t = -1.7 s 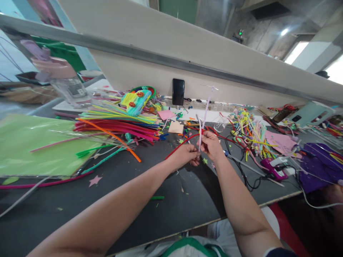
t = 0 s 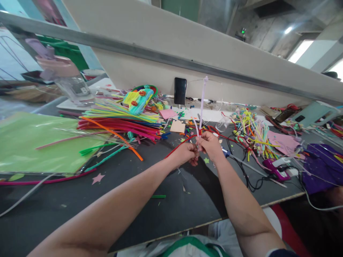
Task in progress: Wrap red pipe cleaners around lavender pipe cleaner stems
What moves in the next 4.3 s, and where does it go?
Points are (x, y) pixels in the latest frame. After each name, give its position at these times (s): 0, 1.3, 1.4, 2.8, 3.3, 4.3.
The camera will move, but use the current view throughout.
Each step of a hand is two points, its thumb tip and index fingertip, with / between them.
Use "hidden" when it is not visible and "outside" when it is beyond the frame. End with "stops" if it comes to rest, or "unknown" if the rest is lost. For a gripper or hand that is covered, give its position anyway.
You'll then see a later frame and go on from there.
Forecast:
lavender pipe cleaner stem: (202, 114) (207, 118) (207, 118) (189, 118) (202, 119) (204, 121)
left hand: (199, 156)/(198, 155) (202, 153)/(199, 154) (203, 154)/(200, 154) (191, 128)/(188, 133) (195, 137)/(195, 139) (195, 148)/(198, 146)
right hand: (197, 137)/(200, 140) (202, 134)/(201, 139) (202, 133)/(202, 138) (193, 140)/(192, 145) (198, 136)/(197, 141) (198, 136)/(199, 141)

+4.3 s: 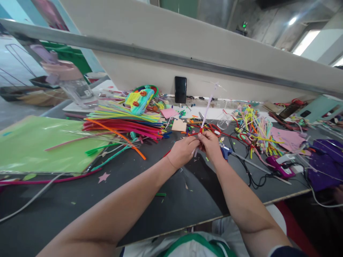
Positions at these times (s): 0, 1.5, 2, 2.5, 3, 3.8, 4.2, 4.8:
lavender pipe cleaner stem: (205, 119) (208, 119) (199, 112) (192, 112) (192, 112) (193, 112) (186, 110) (185, 107)
red pipe cleaner: (202, 131) (203, 131) (198, 131) (194, 131) (195, 131) (198, 134) (195, 138) (219, 135)
left hand: (196, 146)/(200, 144) (207, 150)/(205, 154) (197, 134)/(200, 135) (197, 132)/(195, 136) (196, 134)/(195, 136) (193, 132)/(195, 136) (197, 135)/(198, 135) (197, 135)/(200, 136)
right hand: (199, 134)/(200, 139) (206, 132)/(205, 137) (197, 136)/(197, 140) (199, 135)/(195, 139) (198, 136)/(198, 139) (199, 139)/(198, 142) (196, 143)/(194, 146) (198, 139)/(197, 141)

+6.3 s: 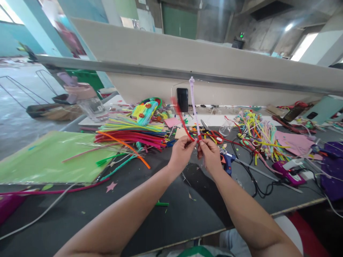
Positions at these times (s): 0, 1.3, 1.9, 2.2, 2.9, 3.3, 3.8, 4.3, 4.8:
lavender pipe cleaner stem: (196, 118) (193, 119) (187, 122) (186, 122) (185, 122) (185, 121) (179, 121) (180, 121) (190, 115)
red pipe cleaner: (185, 128) (228, 145) (211, 129) (210, 130) (216, 132) (209, 133) (202, 138) (194, 145) (199, 139)
left hand: (196, 142)/(196, 144) (198, 144)/(198, 144) (197, 142)/(196, 146) (197, 142)/(195, 146) (196, 144)/(194, 147) (197, 144)/(194, 147) (193, 146)/(195, 127) (195, 145)/(198, 143) (194, 144)/(201, 144)
right hand: (202, 143)/(199, 145) (199, 145)/(199, 149) (197, 145)/(198, 148) (197, 145)/(198, 147) (196, 145)/(198, 149) (197, 146)/(198, 150) (195, 149)/(196, 152) (196, 150)/(196, 152) (202, 143)/(201, 145)

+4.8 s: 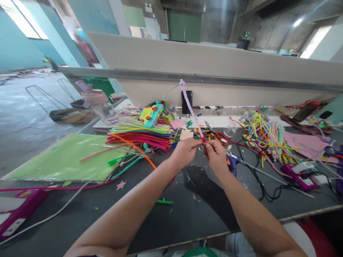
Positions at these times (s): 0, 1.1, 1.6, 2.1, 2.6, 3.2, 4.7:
lavender pipe cleaner stem: (194, 117) (198, 116) (196, 120) (192, 123) (196, 121) (211, 124) (216, 132)
red pipe cleaner: (203, 141) (188, 171) (194, 171) (197, 174) (195, 173) (189, 176) (192, 171)
left hand: (198, 146)/(205, 145) (204, 144)/(202, 146) (202, 144)/(200, 147) (199, 147)/(201, 150) (201, 144)/(201, 148) (202, 146)/(203, 147) (207, 149)/(205, 149)

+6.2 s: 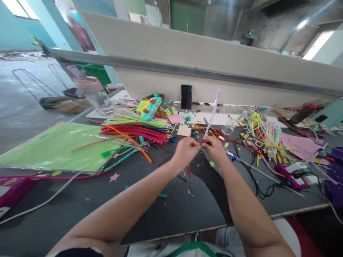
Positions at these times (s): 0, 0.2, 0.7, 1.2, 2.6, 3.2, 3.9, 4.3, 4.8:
lavender pipe cleaner stem: (210, 125) (211, 125) (215, 130) (216, 127) (211, 126) (210, 124) (219, 130) (215, 126) (223, 140)
red pipe cleaner: (188, 170) (191, 173) (207, 163) (212, 174) (213, 164) (201, 140) (204, 145) (204, 137) (199, 130)
left hand: (199, 146)/(198, 148) (200, 147)/(200, 150) (201, 137)/(202, 142) (208, 149)/(205, 153) (198, 144)/(197, 149) (199, 143)/(199, 148) (201, 149)/(198, 154) (199, 142)/(199, 148) (197, 148)/(198, 148)
right hand: (201, 144)/(204, 146) (201, 143)/(203, 145) (209, 142)/(209, 142) (207, 145)/(207, 145) (200, 145)/(202, 146) (202, 145)/(202, 143) (205, 146)/(200, 147) (210, 138)/(208, 136) (200, 142)/(198, 135)

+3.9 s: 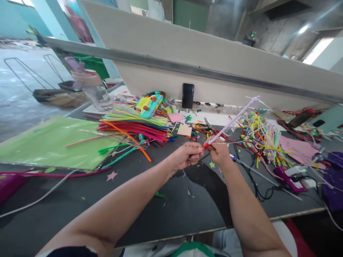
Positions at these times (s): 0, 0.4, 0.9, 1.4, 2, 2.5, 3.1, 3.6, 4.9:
lavender pipe cleaner stem: (222, 131) (217, 127) (225, 142) (209, 129) (207, 128) (208, 130) (212, 136) (209, 135) (220, 126)
red pipe cleaner: (206, 146) (206, 138) (201, 130) (211, 152) (214, 145) (200, 139) (205, 164) (205, 163) (209, 153)
left hand: (203, 150)/(200, 155) (201, 143)/(200, 149) (198, 149)/(199, 149) (196, 143)/(197, 149) (196, 142)/(195, 147) (194, 142)/(194, 145) (195, 147)/(194, 149) (195, 144)/(196, 148) (203, 148)/(202, 151)
right hand: (207, 147)/(202, 148) (212, 139)/(210, 137) (202, 142)/(200, 135) (202, 142)/(199, 145) (203, 140)/(202, 144) (203, 141)/(204, 140) (200, 143)/(201, 146) (200, 144)/(202, 147) (205, 147)/(206, 146)

